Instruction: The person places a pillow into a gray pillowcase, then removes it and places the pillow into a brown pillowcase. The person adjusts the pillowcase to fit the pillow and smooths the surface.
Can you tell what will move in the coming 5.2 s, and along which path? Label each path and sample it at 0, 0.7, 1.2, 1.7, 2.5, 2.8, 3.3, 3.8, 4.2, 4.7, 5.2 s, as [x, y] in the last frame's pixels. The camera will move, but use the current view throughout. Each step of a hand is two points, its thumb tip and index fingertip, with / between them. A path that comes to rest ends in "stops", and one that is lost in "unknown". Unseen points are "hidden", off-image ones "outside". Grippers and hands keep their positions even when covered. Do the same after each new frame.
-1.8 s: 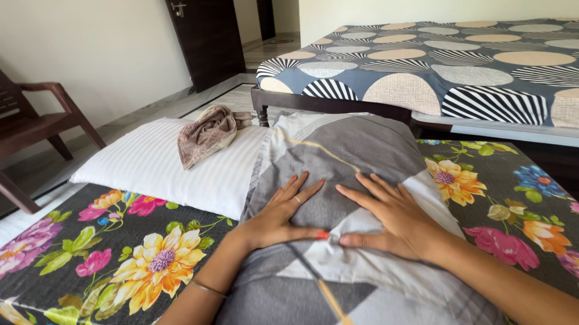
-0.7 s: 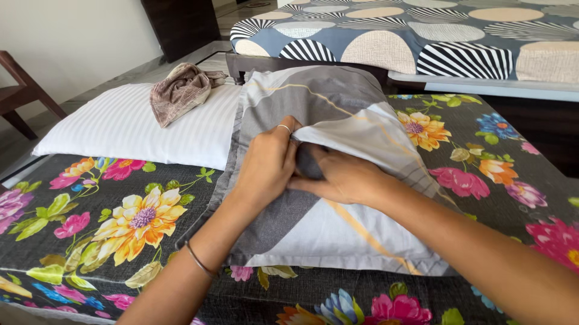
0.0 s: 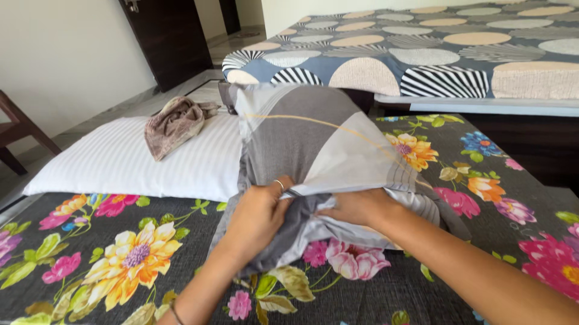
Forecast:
pillow in gray patterned pillowcase: [321, 172] [316, 173] [313, 168] [322, 158] [323, 157] [323, 147] [320, 147] [312, 147] [313, 146] [316, 143] [311, 137]
left hand: [289, 197]/[292, 191] [254, 179]/[259, 172] [256, 170]/[259, 153] [266, 189]/[270, 169] [345, 165]/[350, 153] [341, 177]/[353, 160] [348, 156]/[352, 135] [360, 152]/[359, 143] [367, 174]/[373, 163] [299, 166]/[295, 143] [265, 137]/[266, 122]
right hand: [314, 216]/[315, 182] [316, 215]/[319, 212] [301, 211]/[268, 186] [288, 182]/[289, 177] [359, 191]/[359, 173] [349, 171]/[346, 148] [374, 168]/[371, 131] [370, 168]/[368, 146] [367, 158]/[362, 145] [332, 185]/[332, 165] [297, 155]/[306, 156]

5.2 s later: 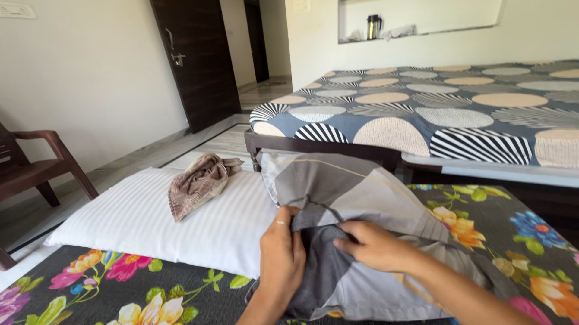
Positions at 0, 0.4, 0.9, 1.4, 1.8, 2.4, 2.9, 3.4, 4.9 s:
pillow in gray patterned pillowcase: [353, 230] [351, 228] [361, 226] [354, 217] [351, 222] [347, 199] [87, 216] hidden outside
left hand: [297, 230]/[299, 212] [290, 267]/[295, 251] [301, 275]/[303, 266] [306, 266]/[302, 271] [299, 204]/[278, 226] [267, 176]/[267, 171] outside unknown
right hand: [333, 247]/[343, 246] [354, 198]/[360, 189] [437, 230]/[440, 225] [454, 215]/[467, 213] [416, 190]/[416, 195] [391, 157]/[399, 154] [139, 122]/[166, 129] unknown

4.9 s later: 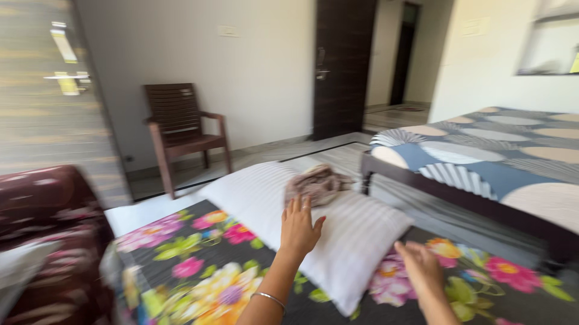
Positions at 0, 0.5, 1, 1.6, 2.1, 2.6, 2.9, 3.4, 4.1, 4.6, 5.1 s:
white striped pillow: [312, 226] [321, 215] [338, 211] [399, 227] stops
brown patterned pillowcase: [315, 186] [319, 180] [331, 173] [387, 198] [369, 197] [361, 206] [378, 213] [365, 210] [318, 230] [324, 231] [325, 224]
left hand: [322, 219]/[306, 195] [310, 203]/[306, 203] [303, 171]/[304, 175] [357, 217]/[357, 200] [311, 181]/[315, 175] [298, 202]/[285, 204] [331, 191]/[312, 177] [285, 174]/[291, 177] [333, 213]/[306, 188] [346, 204]/[346, 208] [305, 185]/[307, 180]
right hand: [395, 244]/[402, 244] [368, 226]/[372, 234] [407, 216]/[417, 214] [431, 210]/[466, 182] [396, 222]/[400, 211] [344, 239]/[332, 222] [402, 231]/[424, 212] [395, 224]/[389, 219] [384, 225]/[390, 196] [393, 223]/[405, 199] [425, 203]/[433, 207]

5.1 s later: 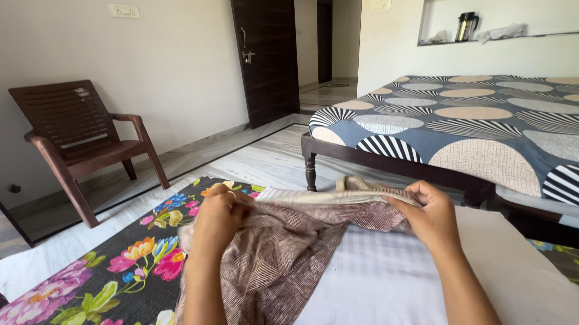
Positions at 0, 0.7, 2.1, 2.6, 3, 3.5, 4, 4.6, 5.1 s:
white striped pillow: [394, 271] [394, 271] [394, 271] [394, 271] [394, 271] [395, 265] [493, 319] [511, 324] [511, 324]
brown patterned pillowcase: [280, 248] [305, 182] [296, 258] [274, 275] [274, 260] [276, 256] [308, 273] [307, 272] [290, 203]
left hand: [247, 203]/[248, 197] [263, 134]/[275, 115] [229, 212]/[252, 202] [234, 242]/[239, 224] [255, 262]/[256, 237] [254, 252]/[253, 235] [271, 211]/[263, 212] [276, 225]/[267, 211] [248, 193]/[237, 180]
right hand: [387, 198]/[396, 200] [398, 147]/[399, 150] [365, 239]/[359, 230] [347, 214]/[353, 221] [330, 208]/[330, 202] [333, 206]/[352, 206] [466, 221]/[499, 226] [378, 210]/[417, 197] [335, 135]/[340, 132]

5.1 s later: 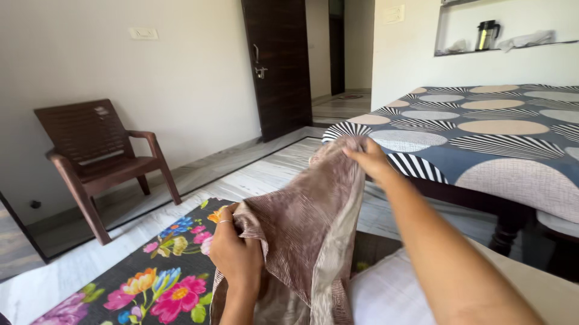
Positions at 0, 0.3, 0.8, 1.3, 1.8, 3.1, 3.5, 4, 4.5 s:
white striped pillow: [461, 293] [468, 300] outside outside outside hidden outside outside hidden
brown patterned pillowcase: [299, 230] [289, 271] [277, 295] [273, 284] [274, 286] [263, 318] [260, 321] [309, 303] [310, 294]
left hand: [251, 223]/[238, 208] [268, 255]/[267, 224] [301, 319]/[307, 283] [295, 306]/[297, 284] [293, 280]/[298, 267] [354, 260]/[353, 256] [369, 285]/[369, 279] outside/[300, 303] [273, 316]/[275, 321]
right hand: [347, 152]/[352, 148] [382, 231]/[396, 232] [348, 299]/[364, 274] [368, 266]/[396, 240] [389, 249]/[397, 234] [371, 311]/[391, 306] [370, 292]/[369, 274] [437, 286]/[442, 283] outside

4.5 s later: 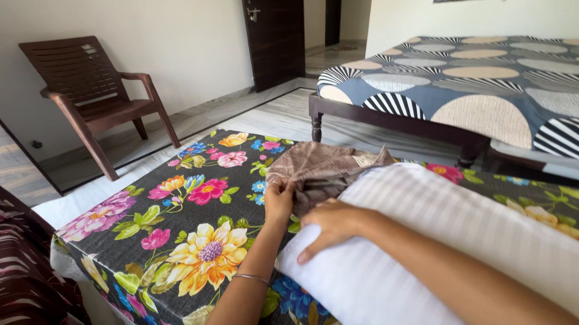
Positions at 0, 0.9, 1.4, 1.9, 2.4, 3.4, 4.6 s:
white striped pillow: [425, 248] [440, 236] [446, 225] [427, 216] [434, 208] [432, 217] [461, 232]
brown patterned pillowcase: [317, 170] [327, 167] [328, 169] [327, 170] [321, 173] [372, 167] [381, 161]
left hand: [292, 183]/[293, 187] [295, 170]/[304, 175] [337, 197]/[327, 192] [359, 168]/[355, 151] [374, 156]/[370, 154] [484, 159]/[488, 157] [341, 217]/[347, 207]
right hand: [307, 265]/[309, 234] [328, 173]/[335, 167] [333, 183]/[324, 179] [419, 165]/[440, 179] [402, 163]/[415, 158] [396, 168]/[407, 149] [346, 186]/[353, 165]

